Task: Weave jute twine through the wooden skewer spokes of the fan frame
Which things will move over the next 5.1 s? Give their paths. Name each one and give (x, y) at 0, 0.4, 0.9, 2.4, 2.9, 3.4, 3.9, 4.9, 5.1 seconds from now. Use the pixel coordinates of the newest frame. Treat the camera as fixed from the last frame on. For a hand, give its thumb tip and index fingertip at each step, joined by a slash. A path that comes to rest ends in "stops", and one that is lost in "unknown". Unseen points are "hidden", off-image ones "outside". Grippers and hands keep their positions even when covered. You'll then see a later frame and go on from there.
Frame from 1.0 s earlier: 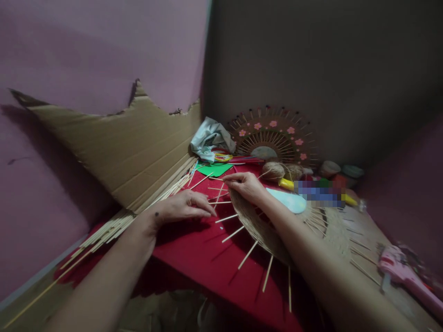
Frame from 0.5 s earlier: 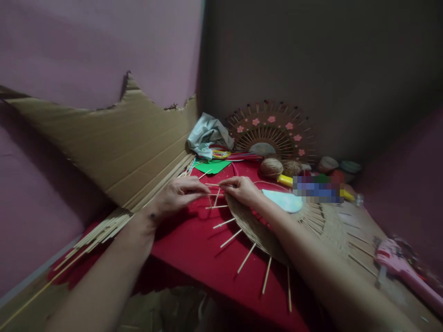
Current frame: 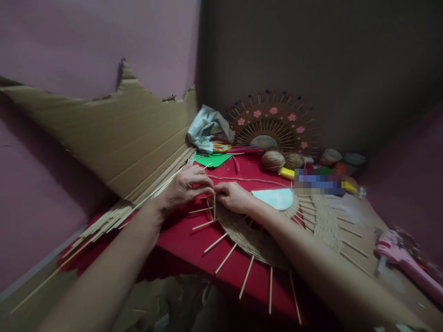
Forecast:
jute twine strand: (214, 194) (210, 176) (215, 183) (233, 201) (243, 219) (241, 236) (227, 241) (225, 246) (226, 245)
left hand: (215, 192)/(212, 191) (202, 169)/(202, 169) (212, 191)/(210, 196) (210, 188)/(209, 190) (220, 218)/(224, 219) (215, 230)/(222, 226) (217, 236)/(221, 228) (217, 233)/(222, 228) (222, 239)/(214, 246)
right hand: (217, 198)/(209, 201) (211, 196)/(215, 201) (219, 187)/(221, 193) (243, 227)/(245, 236) (247, 234)/(243, 238) (239, 264)/(231, 263) (222, 275)/(214, 281) (224, 287)/(215, 302) (226, 290)/(219, 304)

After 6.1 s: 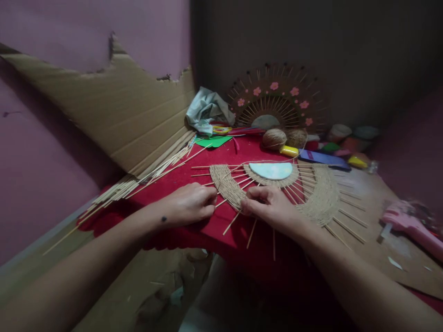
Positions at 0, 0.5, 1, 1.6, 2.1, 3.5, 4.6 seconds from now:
jute twine strand: (242, 198) (242, 199) (252, 218) (247, 217) (249, 219) (280, 202) (272, 221)
left hand: (212, 206)/(209, 209) (221, 200)/(226, 197) (237, 224)/(236, 230) (243, 226)/(237, 230) (242, 225)/(232, 234) (244, 208)/(250, 211) (249, 222)/(247, 225)
right hand: (243, 203)/(249, 214) (245, 211)/(246, 218) (250, 247)/(248, 249) (251, 257)/(247, 264) (258, 258)/(263, 267) (281, 214)/(277, 215) (273, 268)/(271, 274)

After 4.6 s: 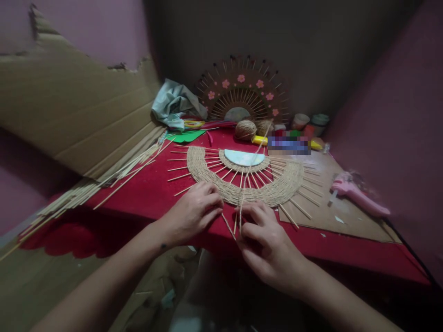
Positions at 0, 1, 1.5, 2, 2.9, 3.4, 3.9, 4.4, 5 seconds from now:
jute twine strand: (242, 203) (250, 205) (250, 206) (263, 190) (266, 199) (274, 207) (275, 206) (277, 203) (279, 189)
left hand: (222, 208)/(221, 212) (239, 223)/(243, 223) (238, 225)/(235, 224) (230, 209)/(241, 196) (251, 211)/(253, 212) (247, 217)/(253, 210) (267, 217)/(262, 217) (270, 221)/(265, 221) (257, 204)/(261, 194)
right hand: (245, 243)/(242, 249) (253, 236)/(253, 242) (251, 234)/(252, 243) (264, 201)/(265, 206) (270, 204)/(267, 206) (277, 228)/(276, 236) (279, 233)/(281, 241) (281, 231)/(286, 239) (283, 197)/(283, 202)

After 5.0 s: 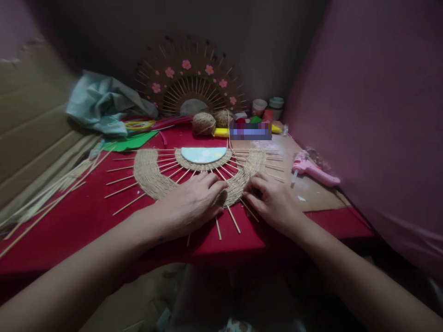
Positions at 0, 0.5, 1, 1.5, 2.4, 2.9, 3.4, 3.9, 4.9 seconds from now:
woven skewer fan frame: (201, 176) (204, 181) (205, 180) (203, 185) (200, 186) stops
jute twine strand: (242, 184) (238, 188) (239, 184) (233, 189) (247, 199) (277, 197) (273, 209) (263, 213) (256, 190)
left hand: (221, 207)/(225, 194) (204, 208)/(198, 212) (213, 207)/(216, 194) (201, 200)/(204, 196) (224, 219)/(220, 228) (221, 219)/(221, 226) (228, 224)/(225, 226) (239, 220)/(234, 222) (245, 215)/(243, 217)
right hand: (247, 193)/(248, 197) (236, 208)/(238, 214) (241, 207)/(246, 214) (230, 211)/(234, 219) (254, 199)/(258, 198) (315, 181)/(307, 171) (292, 223)/(280, 210) (276, 243)/(273, 248) (263, 195)/(264, 201)

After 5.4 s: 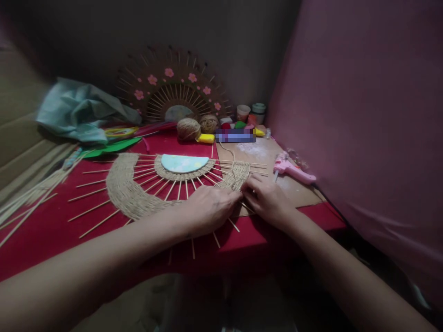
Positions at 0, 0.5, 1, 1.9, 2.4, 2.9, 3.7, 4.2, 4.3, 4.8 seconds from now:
jute twine strand: (241, 181) (256, 163) (261, 160) (254, 175) (261, 155) (256, 158) (256, 156) (233, 155) (233, 154) (237, 150)
left hand: (233, 204)/(232, 206) (233, 201)/(231, 207) (237, 200)/(240, 203) (238, 199)/(238, 201) (236, 204)/(237, 204) (232, 207)/(239, 205) (233, 206)/(239, 203) (234, 209)/(238, 209) (235, 209)/(236, 210) (238, 192)/(239, 195)
right hand: (246, 191)/(243, 194) (260, 183)/(256, 177) (261, 187)/(258, 170) (268, 193)/(253, 181) (262, 173)/(251, 170) (258, 176)/(254, 172) (269, 174)/(256, 169) (246, 157)/(240, 157) (245, 156)/(240, 154) (247, 153)/(245, 148)

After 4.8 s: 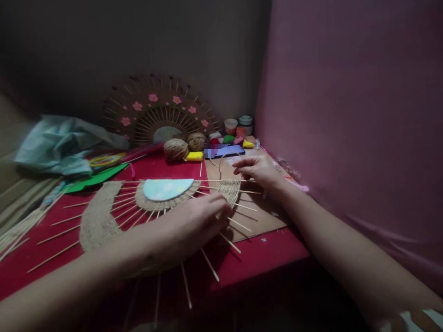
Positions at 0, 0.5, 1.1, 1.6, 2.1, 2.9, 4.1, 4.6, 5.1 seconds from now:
woven skewer fan frame: (163, 217) (163, 210) (154, 205) (155, 206) (158, 211) stops
jute twine strand: (224, 168) (239, 164) (240, 158) (241, 159) (238, 165) (228, 168) (204, 137) (181, 89) (133, 162)
left hand: (224, 217)/(228, 220) (249, 174)/(240, 177) (233, 161)/(231, 165) (230, 162)/(227, 165) (230, 174)/(231, 172) (230, 181)/(229, 186) (174, 99)/(186, 100) outside (108, 108)/(94, 116)
right hand: (234, 169)/(232, 165) (240, 168)/(237, 164) (251, 155)/(248, 153) (258, 160)/(255, 156) (247, 164)/(242, 161) (245, 174)/(237, 167) (242, 187)/(236, 193) stops

